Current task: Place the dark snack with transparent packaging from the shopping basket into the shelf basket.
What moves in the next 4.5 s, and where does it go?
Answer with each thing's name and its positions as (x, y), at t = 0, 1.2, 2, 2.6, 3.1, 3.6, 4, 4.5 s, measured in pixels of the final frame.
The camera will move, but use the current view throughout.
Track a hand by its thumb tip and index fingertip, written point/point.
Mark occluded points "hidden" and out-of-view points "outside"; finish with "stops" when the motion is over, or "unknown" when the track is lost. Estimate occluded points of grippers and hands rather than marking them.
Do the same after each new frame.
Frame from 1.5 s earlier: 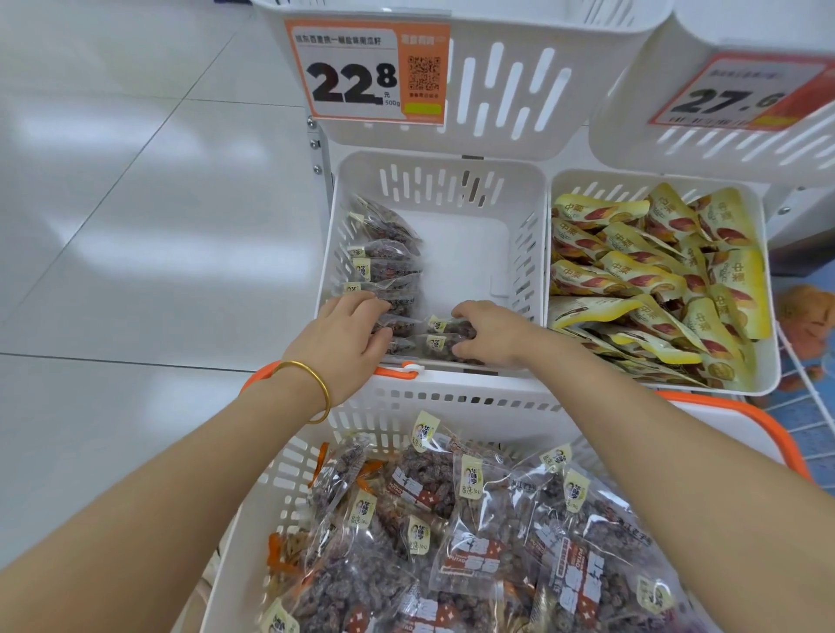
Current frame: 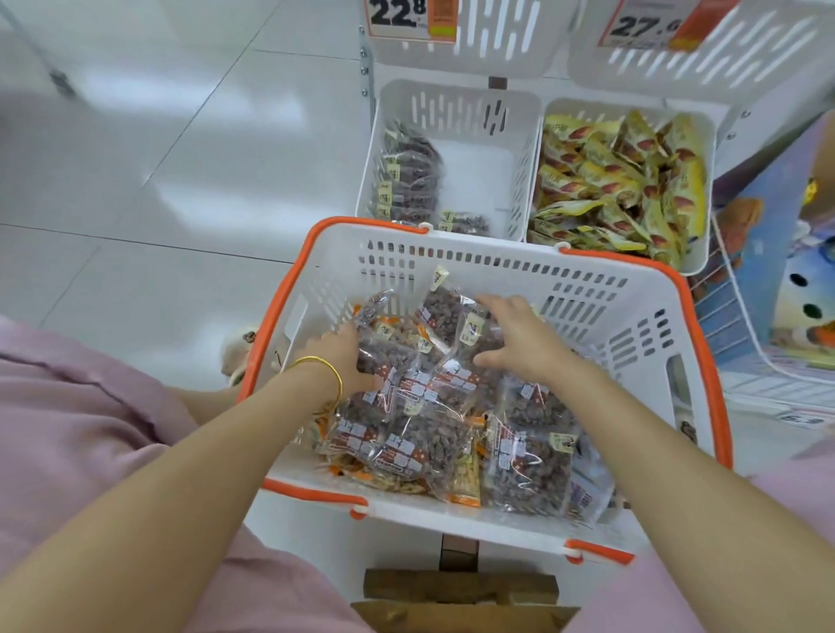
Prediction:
clear packet of dark snacks: (461, 359) (511, 315) (495, 256) (467, 185) (466, 202) stops
clear packet of dark snacks: (385, 363) (433, 294) (468, 243) (463, 190) (461, 209) (463, 215) stops
left hand: (382, 384)/(349, 327) (440, 246)/(425, 261) (497, 268)/(470, 157) (424, 206)/(417, 176) (422, 209)/(416, 175) (419, 209)/(415, 174) (410, 190)/(419, 166) (405, 326)/(401, 309)
right hand: (471, 357)/(475, 296) (538, 287)/(530, 285) (496, 264)/(480, 219) (487, 182)/(476, 163) (463, 203)/(462, 188) (463, 200)/(462, 174) (481, 190)/(473, 167) (464, 297)/(477, 283)

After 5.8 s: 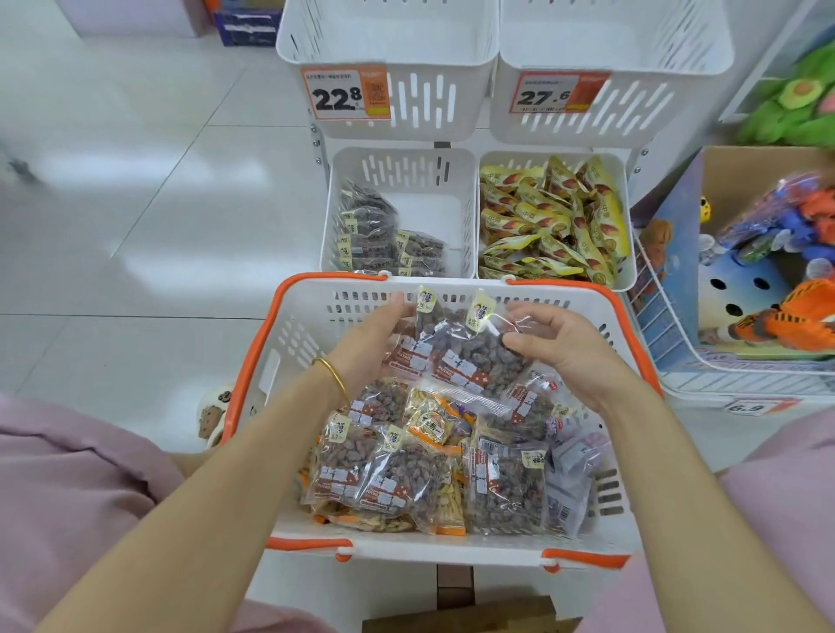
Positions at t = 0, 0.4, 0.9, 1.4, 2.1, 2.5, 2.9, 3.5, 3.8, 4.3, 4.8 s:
clear packet of dark snacks: (479, 352) (456, 315) (431, 187) (415, 220) stops
clear packet of dark snacks: (416, 342) (432, 316) (427, 203) (417, 233) (415, 227) (420, 233) stops
clear packet of dark snacks: (524, 407) (524, 407) (524, 407) (524, 407) (524, 407) (524, 407) (517, 397) (514, 370) (515, 360) (500, 353) (497, 313)
clear packet of dark snacks: (500, 375) (500, 375) (500, 375) (500, 375) (500, 375) (500, 375) (486, 375) (475, 357) (458, 339) (456, 332) (444, 303)
left hand: (401, 295)/(420, 302) (450, 319)/(430, 268) (380, 218)/(372, 180) (376, 227)/(376, 198) (365, 235)/(371, 209) (418, 337)/(434, 317) (456, 369)/(468, 347) (476, 334)/(477, 332) (452, 308)/(450, 324) (485, 334)/(457, 307) (464, 307)/(427, 276)
right hand: (500, 336)/(501, 314) (462, 292)/(471, 237) (436, 185)/(434, 154) (420, 227)/(412, 200) (420, 217)/(417, 183) (539, 345)/(518, 327) (517, 377)/(523, 372) (510, 352)/(523, 352) (519, 340)/(531, 338) (492, 299)/(504, 294) (512, 322)/(525, 311)

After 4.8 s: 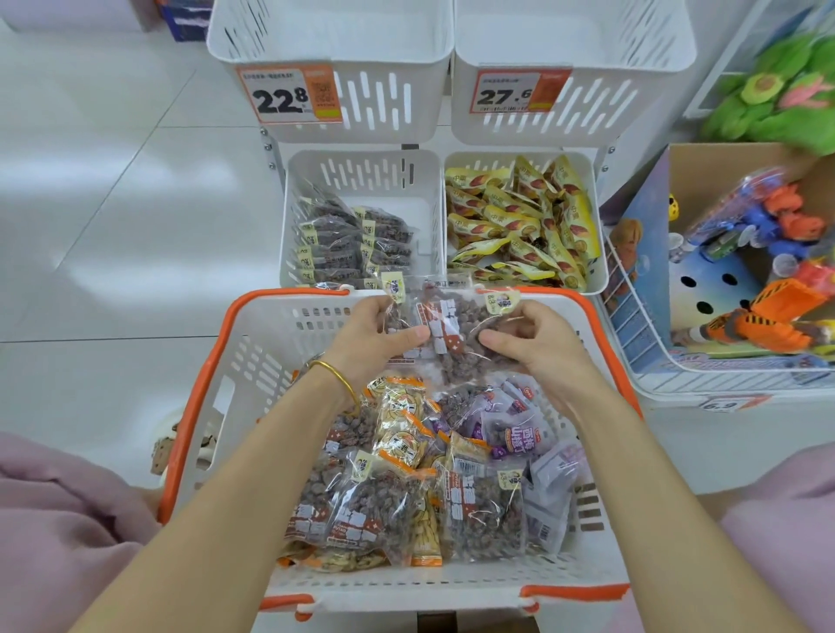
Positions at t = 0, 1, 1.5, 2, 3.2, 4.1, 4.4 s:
clear packet of dark snacks: (463, 332) (461, 319) (440, 314) (391, 172) (373, 200) stops
clear packet of dark snacks: (408, 320) (439, 326) (425, 324) (393, 194) (377, 214) stops
clear packet of dark snacks: hidden hidden hidden (460, 379) (460, 379) (516, 383) (519, 394)
left hand: (428, 326)/(389, 291) (451, 310)/(430, 276) (426, 319)/(421, 285) (343, 211)/(328, 175) (382, 335)/(395, 322) (471, 491)/(458, 463) (485, 497)/(475, 468)
right hand: (480, 339)/(493, 327) (488, 287)/(487, 274) (442, 328)/(435, 252) (414, 203)/(399, 163) (493, 366)/(474, 346) (522, 382)/(527, 356) (532, 388)/(536, 361)

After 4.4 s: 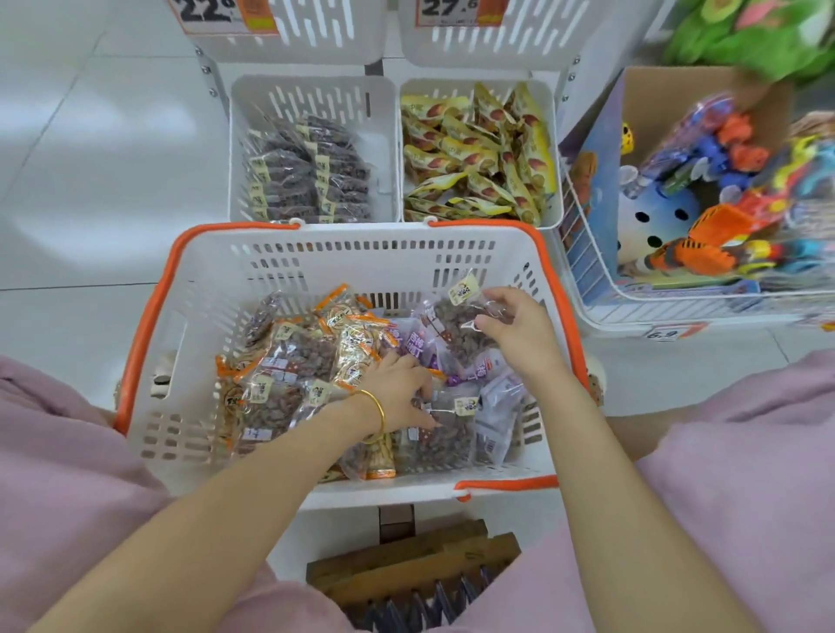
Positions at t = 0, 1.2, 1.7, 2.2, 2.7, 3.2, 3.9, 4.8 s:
clear packet of dark snacks: (466, 320) (336, 131) (292, 103) (255, 106) (284, 105) (294, 112) (321, 113) (330, 111)
clear packet of dark snacks: (440, 431) (313, 139) (283, 108) (268, 124) (310, 129) (330, 127) (326, 127) (324, 135)
left hand: (435, 417)/(428, 393) (305, 131)/(294, 105) (271, 139)/(271, 115) (244, 142)/(244, 111) (259, 127)/(276, 69) (249, 116)/(255, 94) (268, 123)/(285, 84) (293, 129)/(284, 103)
right hand: (478, 313)/(483, 289) (332, 148)/(337, 100) (327, 111)/(298, 89) (304, 135)/(282, 89) (346, 159)/(320, 117) (374, 156)/(360, 130) (364, 119)/(345, 86) (353, 108)/(361, 107)

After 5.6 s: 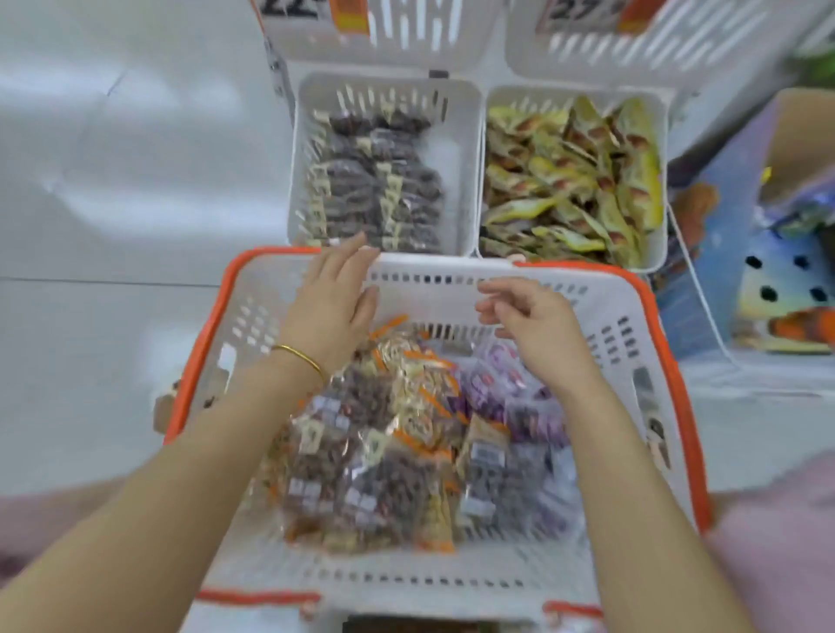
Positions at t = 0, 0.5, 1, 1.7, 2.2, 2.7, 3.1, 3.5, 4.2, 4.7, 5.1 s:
clear packet of dark snacks: (496, 489) (499, 505) (501, 479) (455, 371) (453, 368) (494, 183) (472, 181) (435, 108) (448, 149) (438, 188) (467, 194)
clear packet of dark snacks: (382, 489) (382, 489) (405, 469) (409, 360) (426, 363) (475, 202) (459, 201) (429, 123) (441, 165) (432, 207) (443, 207)
left hand: (373, 287)/(368, 261) (391, 456)/(396, 407) (405, 463)/(403, 437) (376, 306)/(387, 315) (448, 374)/(418, 281) (420, 177)/(406, 138) (414, 232)/(429, 222) (386, 176)/(399, 155) (423, 204)/(419, 164) (399, 211)/(413, 180) (396, 187)/(437, 157)
right hand: (502, 307)/(478, 291) (500, 484)/(497, 448) (508, 481)/(524, 458) (507, 404)/(463, 337) (469, 363)/(475, 243) (485, 181)/(509, 175) (477, 176)/(498, 177) (443, 132)/(465, 90) (451, 181)/(485, 126) (450, 189)/(485, 144) (485, 190)/(500, 164)

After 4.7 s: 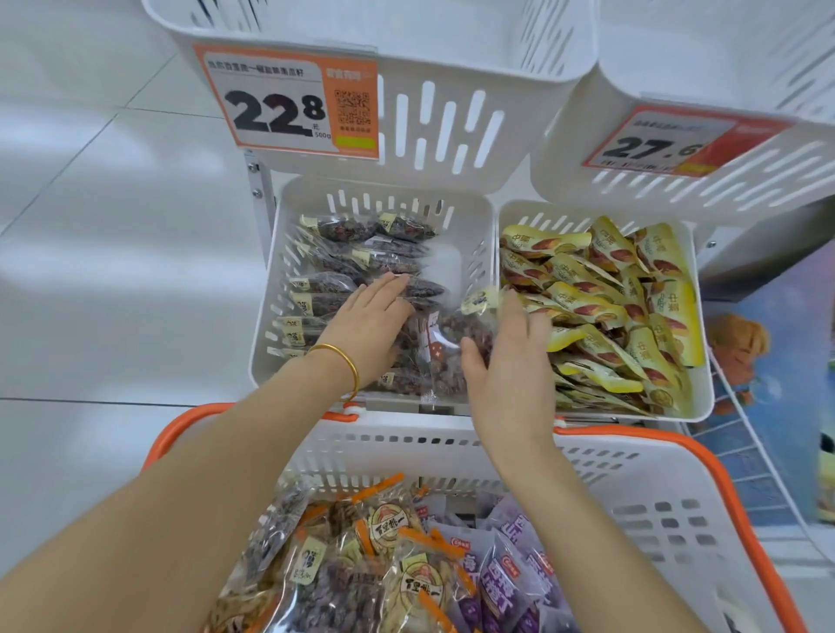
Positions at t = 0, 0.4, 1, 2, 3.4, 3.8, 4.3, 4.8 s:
clear packet of dark snacks: (459, 342) (498, 354) (556, 316) (465, 312) stops
clear packet of dark snacks: (447, 359) (459, 353) (472, 346) (463, 362) (463, 362) (463, 362) (463, 362) hidden
clear packet of dark snacks: (329, 590) (329, 590) (329, 590) (329, 590) (410, 523) (429, 511) (466, 463) (442, 440)
clear packet of dark snacks: (271, 532) (271, 532) (271, 532) (271, 532) (281, 523) (310, 502) (330, 587) outside
left hand: (397, 338)/(414, 300) (396, 314)/(446, 280) (465, 346)/(475, 287) (416, 312)/(423, 264) (235, 588)/(256, 522) (277, 550)/(259, 533) (263, 594)/(316, 593) outside
right hand: (467, 330)/(512, 279) (515, 339)/(531, 305) (564, 315)/(619, 275) (462, 283)/(467, 242) outside/(421, 615) (434, 603)/(441, 560) outside outside

